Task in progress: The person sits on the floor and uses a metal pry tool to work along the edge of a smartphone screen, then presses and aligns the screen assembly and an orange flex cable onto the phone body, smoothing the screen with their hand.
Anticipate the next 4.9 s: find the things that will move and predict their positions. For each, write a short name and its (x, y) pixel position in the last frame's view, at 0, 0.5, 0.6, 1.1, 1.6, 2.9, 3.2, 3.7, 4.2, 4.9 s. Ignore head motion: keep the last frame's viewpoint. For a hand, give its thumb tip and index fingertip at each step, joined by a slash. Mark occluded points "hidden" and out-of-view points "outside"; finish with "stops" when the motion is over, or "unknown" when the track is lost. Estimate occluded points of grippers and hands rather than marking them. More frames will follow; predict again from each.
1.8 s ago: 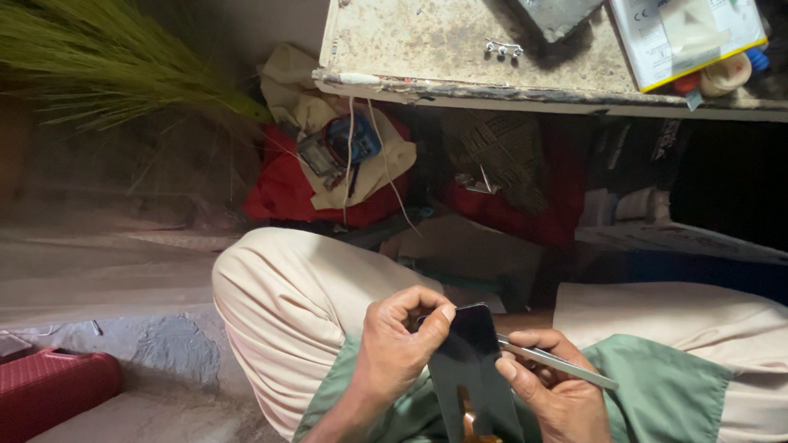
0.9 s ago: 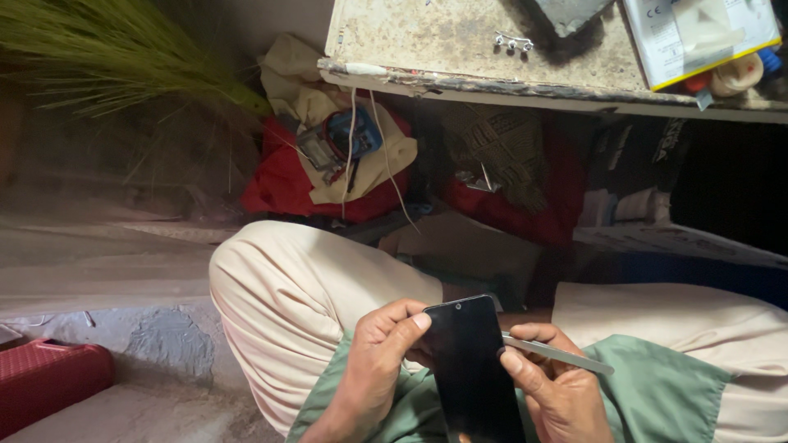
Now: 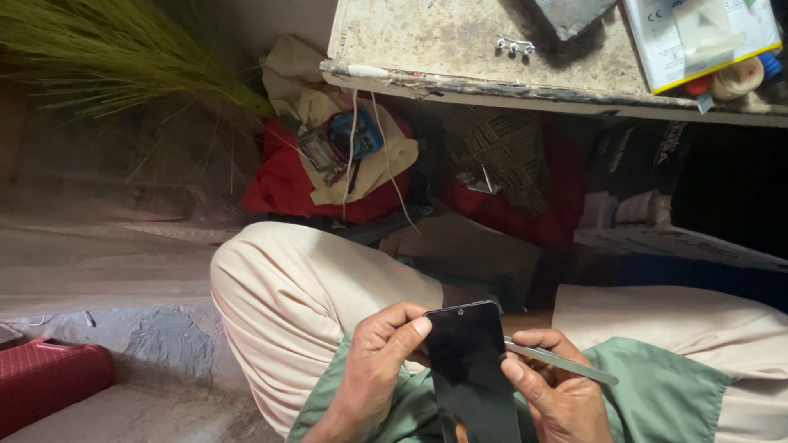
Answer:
black smartphone screen with orange flex cable: (475, 380) (475, 377) (475, 376) (475, 377) (474, 378) (438, 304) (413, 301) (402, 344) (422, 363) (430, 362)
metal tweezers (pry tool): (549, 358) (544, 353) (545, 353) (543, 352) (547, 356) (585, 315) (544, 83) (469, 17) stops
left hand: (424, 324)/(440, 330) (424, 321)/(439, 329) (423, 321)/(439, 327) (422, 320)/(437, 328) (424, 321)/(438, 330) (394, 290)/(442, 266) (355, 278)/(422, 249) (348, 278)/(434, 282) (369, 293)/(452, 303) (382, 302)/(456, 315)
right hand: (512, 367)/(518, 340) (511, 360)/(516, 336) (512, 361)/(516, 338) (512, 359)/(515, 337) (510, 365)/(516, 339) (540, 288)/(535, 273) (511, 136)/(538, 145) (479, 178)/(497, 148) (503, 282)/(485, 272) (467, 273)/(455, 282)

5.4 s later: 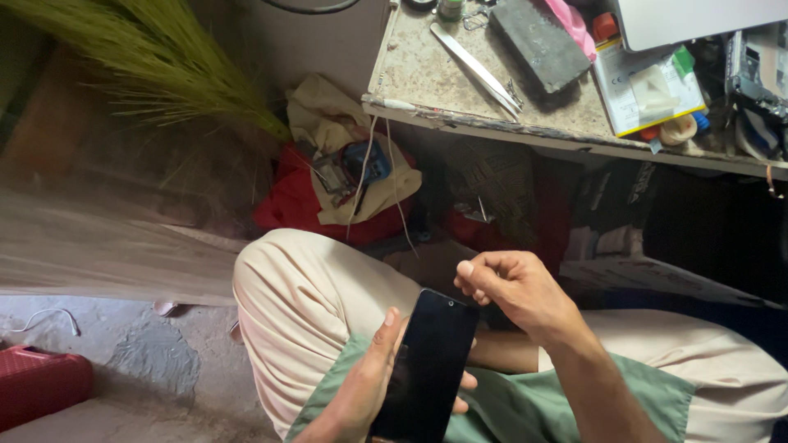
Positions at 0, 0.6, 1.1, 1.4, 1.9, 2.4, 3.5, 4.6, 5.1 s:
black smartphone screen with orange flex cable: (426, 370) (430, 379) (430, 381) (431, 386) (431, 390) (427, 386) (431, 392) stops
left hand: (388, 312)/(458, 338) (399, 317)/(460, 355) (398, 317)/(465, 360) (404, 323)/(468, 365) (403, 321)/(472, 363) (397, 318)/(468, 374) (404, 324)/(467, 374) (396, 326)/(460, 365) (407, 325)/(470, 384)
right hand: (462, 266)/(459, 288) (445, 300)/(461, 319) (450, 311)/(450, 319) (451, 317)/(455, 324) (452, 322)/(455, 325) (459, 314)/(462, 322) (446, 320)/(453, 331) (457, 288)/(448, 301) (441, 316)/(443, 328)

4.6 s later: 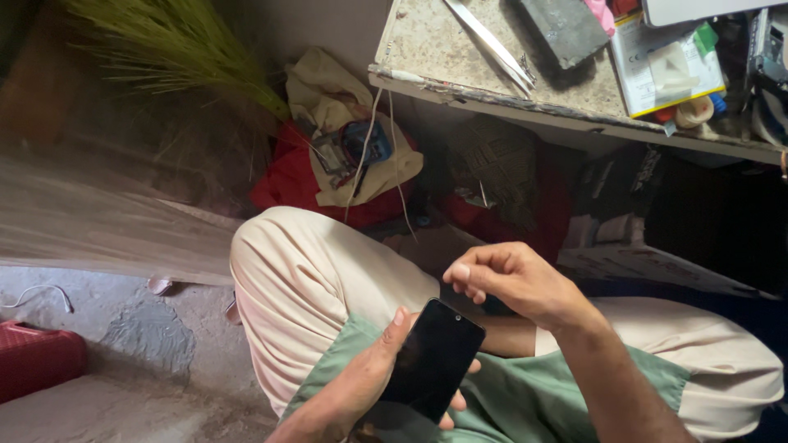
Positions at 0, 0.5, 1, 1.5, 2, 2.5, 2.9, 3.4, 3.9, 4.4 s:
left hand: (395, 308)/(458, 348) (406, 307)/(467, 367) (407, 311)/(464, 363) (405, 309)/(467, 362) (397, 309)/(460, 353) (389, 304)/(458, 343) (398, 305)/(463, 359) (384, 297)/(444, 323) (382, 299)/(447, 326) (382, 300)/(442, 346)
right hand: (457, 272)/(447, 285) (440, 300)/(441, 312) (445, 310)/(443, 320) (448, 307)/(447, 316) (451, 302)/(445, 315) (469, 270)/(462, 294) (442, 299)/(447, 316) (467, 311)/(464, 321) (467, 298)/(459, 318) (455, 306)/(446, 313)

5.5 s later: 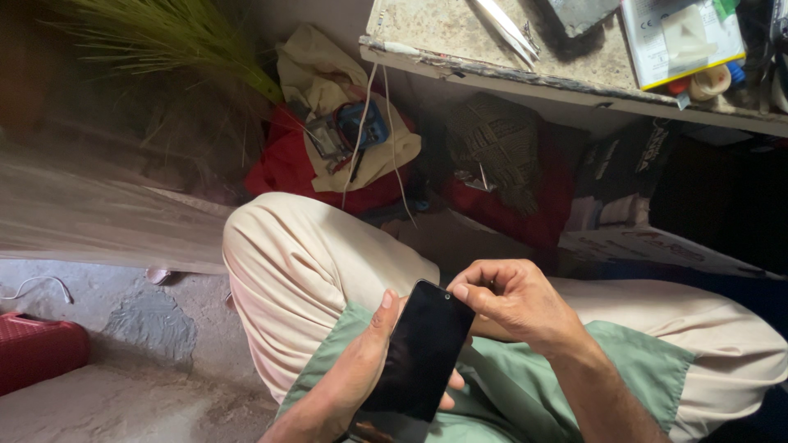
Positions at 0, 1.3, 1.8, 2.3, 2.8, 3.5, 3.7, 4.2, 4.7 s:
left hand: (383, 289)/(450, 333) (382, 286)/(451, 312) (379, 295)/(441, 313) (392, 306)/(434, 306) (388, 305)/(433, 308) (373, 293)/(446, 314) (373, 294)/(443, 314) (375, 312)/(434, 307) (389, 280)/(459, 307)
right hand: (457, 289)/(450, 297) (464, 290)/(455, 302) (460, 292)/(454, 302) (457, 296)/(457, 304) (460, 294)/(457, 304) (489, 279)/(482, 289) (500, 282)/(493, 291) (639, 355)/(637, 361) (633, 441)/(627, 357)

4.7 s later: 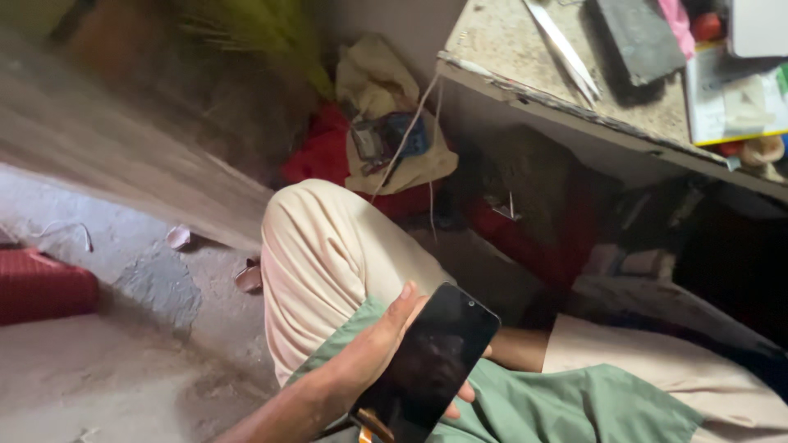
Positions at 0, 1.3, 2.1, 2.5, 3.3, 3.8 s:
black smartphone screen with orange flex cable: (426, 364) (478, 309) (489, 325) (475, 324) (453, 324) (454, 326)
left hand: (410, 283)/(471, 324) (389, 357)/(434, 243) (419, 290)/(504, 231) (466, 246)/(541, 196) (401, 250)/(466, 236) (396, 248)/(461, 229)
right hand: outside/(637, 399) (513, 369)/(544, 262) (550, 330)/(473, 326) unknown

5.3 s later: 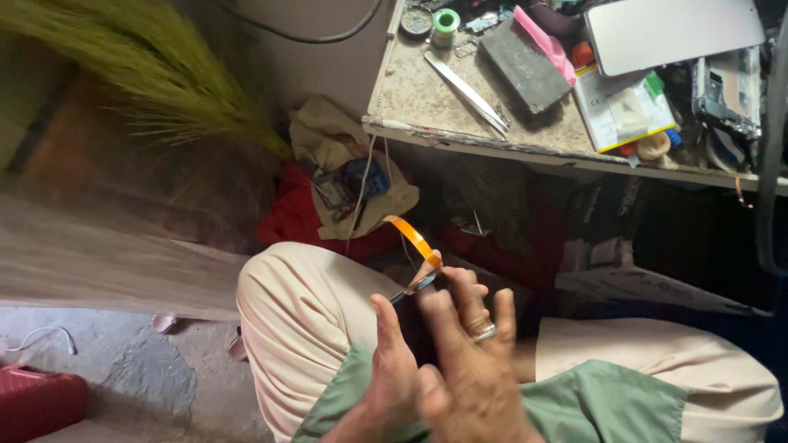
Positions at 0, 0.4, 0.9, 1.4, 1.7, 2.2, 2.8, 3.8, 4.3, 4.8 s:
black smartphone screen with orange flex cable: (437, 351) (433, 351) (434, 350) (425, 345) (425, 345) (427, 354) (433, 355) (419, 345) stops
left hand: (367, 294)/(443, 267) (351, 296)/(426, 252) (361, 299)/(438, 265) (337, 298)/(415, 245) (337, 296)/(413, 245) (346, 282)/(423, 266) (352, 295)/(418, 264) (333, 286)/(407, 248) (336, 292)/(410, 253) (324, 292)/(411, 251)
right hand: (432, 370)/(442, 293) (422, 381)/(425, 307) (421, 364)/(439, 289) (425, 385)/(426, 321) (422, 381)/(429, 318) (451, 373)/(457, 294) (416, 353)/(422, 280) (413, 377)/(413, 299) (430, 359)/(436, 283) (412, 371)/(411, 301)

